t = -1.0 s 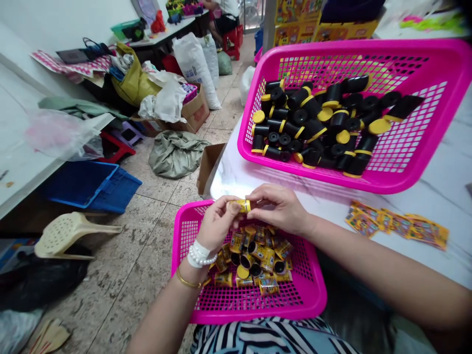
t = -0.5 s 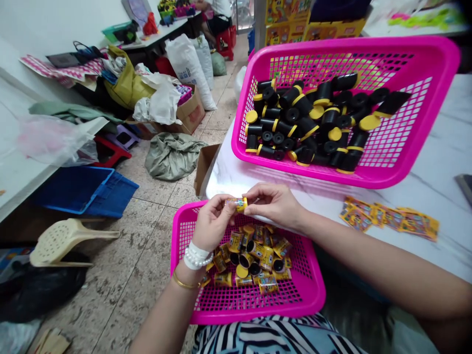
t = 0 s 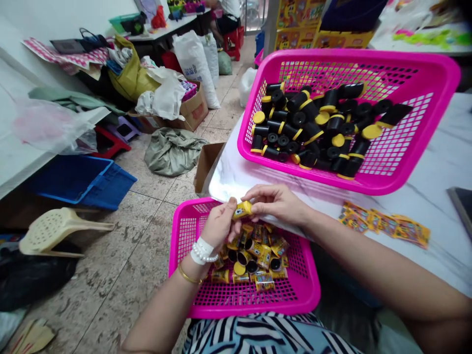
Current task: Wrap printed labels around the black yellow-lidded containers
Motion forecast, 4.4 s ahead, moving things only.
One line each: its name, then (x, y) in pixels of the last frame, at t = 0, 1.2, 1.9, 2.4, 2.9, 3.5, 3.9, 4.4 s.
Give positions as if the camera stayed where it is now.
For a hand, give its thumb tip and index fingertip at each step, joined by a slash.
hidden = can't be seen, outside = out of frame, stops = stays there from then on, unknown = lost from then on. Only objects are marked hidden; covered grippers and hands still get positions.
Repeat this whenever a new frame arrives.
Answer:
labeled black container with yellow lid: (242, 209) (209, 234) stops
yellow printed label sleeve: hidden hidden (277, 232) (276, 214) (272, 244) (262, 244) (259, 242) (255, 243)
yellow printed label sleeve: hidden hidden hidden (282, 196) (278, 223) stops
right hand: (251, 213)/(242, 201) (354, 224)/(351, 225) (284, 235)/(285, 218) (286, 199)/(283, 195) (284, 234)/(286, 259) (272, 244)/(283, 273) (267, 248)/(278, 274) (258, 254)/(270, 276)

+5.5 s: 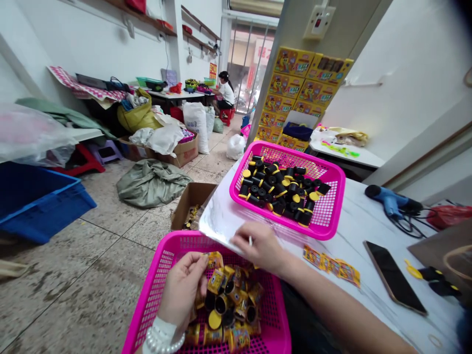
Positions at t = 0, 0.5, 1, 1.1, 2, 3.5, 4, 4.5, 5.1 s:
black container with yellow lid: hidden hidden (249, 245) (244, 253) (241, 257) (250, 260) (240, 253) (241, 234) (254, 219)
yellow printed label sleeve: (215, 260) (224, 250) (229, 252) (230, 252) (230, 256) (235, 258) (230, 249) (237, 233) (252, 218)
left hand: (212, 255)/(211, 264) (223, 247)/(220, 251) (226, 250)/(225, 252) (228, 250)/(226, 252) (229, 250)/(228, 257) (231, 253)/(230, 258) (234, 255)/(231, 249) (247, 233)/(241, 232) (258, 219)/(252, 216)
right hand: (233, 234)/(237, 238) (248, 184)/(244, 183) (254, 246)/(256, 236) (249, 260)/(249, 248) (239, 266)/(243, 253) (245, 271)/(250, 256) (244, 262)/(237, 244) (246, 243)/(243, 234) (258, 226)/(258, 220)

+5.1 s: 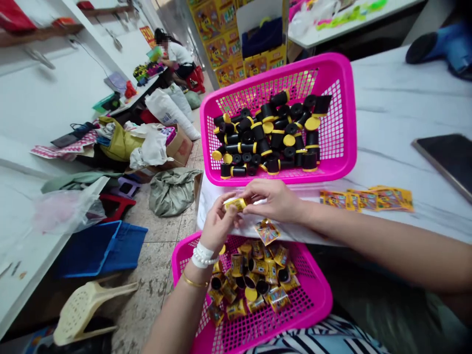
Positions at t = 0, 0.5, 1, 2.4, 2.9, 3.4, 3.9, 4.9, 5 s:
black container with yellow lid: (236, 205) (237, 211) (236, 213) hidden hidden (195, 287) hidden hidden hidden
yellow printed label sleeve: (234, 205) (236, 211) (233, 214) hidden hidden (195, 287) hidden hidden hidden
yellow printed label sleeve: (266, 232) (266, 232) (266, 232) (250, 214) (235, 205) (247, 199) (236, 202) (238, 206) (244, 197)
left hand: (238, 204)/(239, 197) (231, 201)/(240, 214) (234, 212)/(239, 212) (249, 220)/(247, 220) (234, 211)/(233, 212) (227, 213)/(232, 214) (234, 208)/(236, 208) (238, 206)/(237, 205) (242, 200)/(242, 200)
right hand: (244, 209)/(241, 202) (244, 216)/(235, 201) (246, 214)/(239, 205) (247, 221)/(236, 220) (239, 210)/(238, 202) (242, 194)/(258, 207) (241, 209)/(247, 213) (259, 171)/(262, 160) (259, 170)/(267, 162)

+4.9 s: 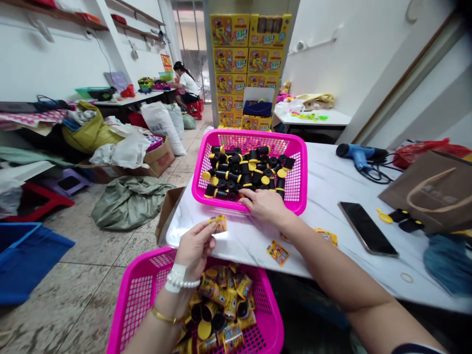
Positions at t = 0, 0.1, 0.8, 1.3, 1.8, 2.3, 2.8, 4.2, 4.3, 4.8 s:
black container with yellow lid: hidden (248, 197) (252, 196) (244, 196) (239, 197) (238, 193) (232, 213) (223, 225) (223, 225) (222, 220)
yellow printed label sleeve: (218, 224) (224, 217) (233, 213) (233, 215) (234, 215) (222, 213) (219, 217) (210, 227) (211, 228) (217, 222)
left hand: (220, 223)/(217, 223) (225, 218)/(222, 220) (231, 214)/(230, 214) (231, 216)/(228, 215) (233, 215)/(229, 217) (222, 211)/(218, 214) (217, 214)/(216, 215) (220, 227)/(218, 231) (220, 227)/(218, 231) (216, 216)/(220, 216)
right hand: (241, 199)/(244, 191) (241, 198)/(247, 194) (245, 199)/(256, 194) (247, 202)/(242, 189) (240, 203)/(239, 193) (239, 203)/(234, 192) (234, 218)/(223, 206) (224, 235)/(214, 219) (225, 233)/(212, 218) (228, 224)/(222, 217)

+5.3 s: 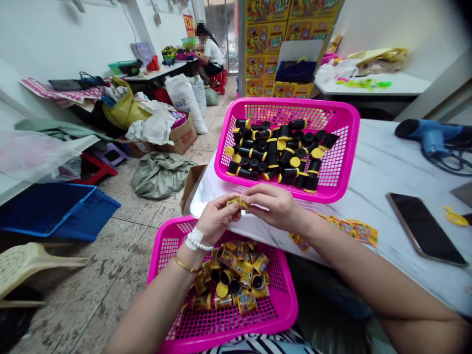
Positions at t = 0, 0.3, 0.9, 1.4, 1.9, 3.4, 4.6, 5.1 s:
black container with yellow lid: (238, 202) (242, 194) (243, 205) (245, 207) (242, 212) hidden hidden hidden
black container with yellow lid: hidden hidden hidden hidden hidden (274, 175) (256, 209) (256, 209)
yellow printed label sleeve: (236, 202) (240, 194) (241, 205) (242, 206) (239, 212) hidden hidden hidden
yellow printed label sleeve: (299, 240) (299, 240) (299, 240) (299, 240) (299, 240) (268, 224) (229, 235) (228, 238)
left hand: (242, 203)/(245, 197) (248, 198)/(245, 187) (239, 190)/(243, 208) (241, 198)/(242, 208) (242, 198)/(241, 208) (268, 224)/(262, 225) (217, 242)/(223, 245) (221, 240)/(226, 240)
right hand: (247, 208)/(244, 203) (246, 199)/(249, 192) (247, 215)/(239, 197) (250, 208)/(246, 202) (247, 210)/(245, 209) (273, 180)/(268, 168) (234, 223)/(244, 234) (234, 225)/(241, 236)

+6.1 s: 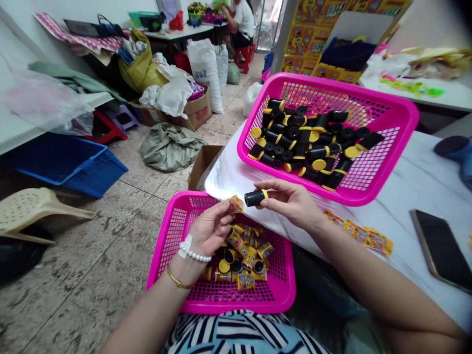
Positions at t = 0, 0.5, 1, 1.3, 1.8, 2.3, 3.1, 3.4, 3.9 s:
black container with yellow lid: (256, 198) (252, 200) (254, 200) (251, 204) (252, 210) (249, 215) (256, 201) (252, 200) (255, 207)
yellow printed label sleeve: (235, 205) (236, 203) (237, 203) (237, 206) (238, 210) (233, 211) (246, 201) (246, 200) (247, 206)
left hand: (230, 205)/(232, 202) (236, 203)/(236, 202) (236, 202)/(234, 204) (236, 204)/(234, 204) (237, 207)/(236, 211) (243, 214)/(242, 206) (249, 202)/(247, 199) (252, 208)/(252, 195) (251, 199)/(249, 202)
right hand: (260, 205)/(255, 189) (259, 206)/(255, 192) (260, 206)/(256, 195) (258, 210)/(254, 199) (255, 218)/(253, 206) (255, 226)/(250, 210) (258, 209)/(255, 199) (255, 211)/(254, 198) (255, 213)/(253, 211)

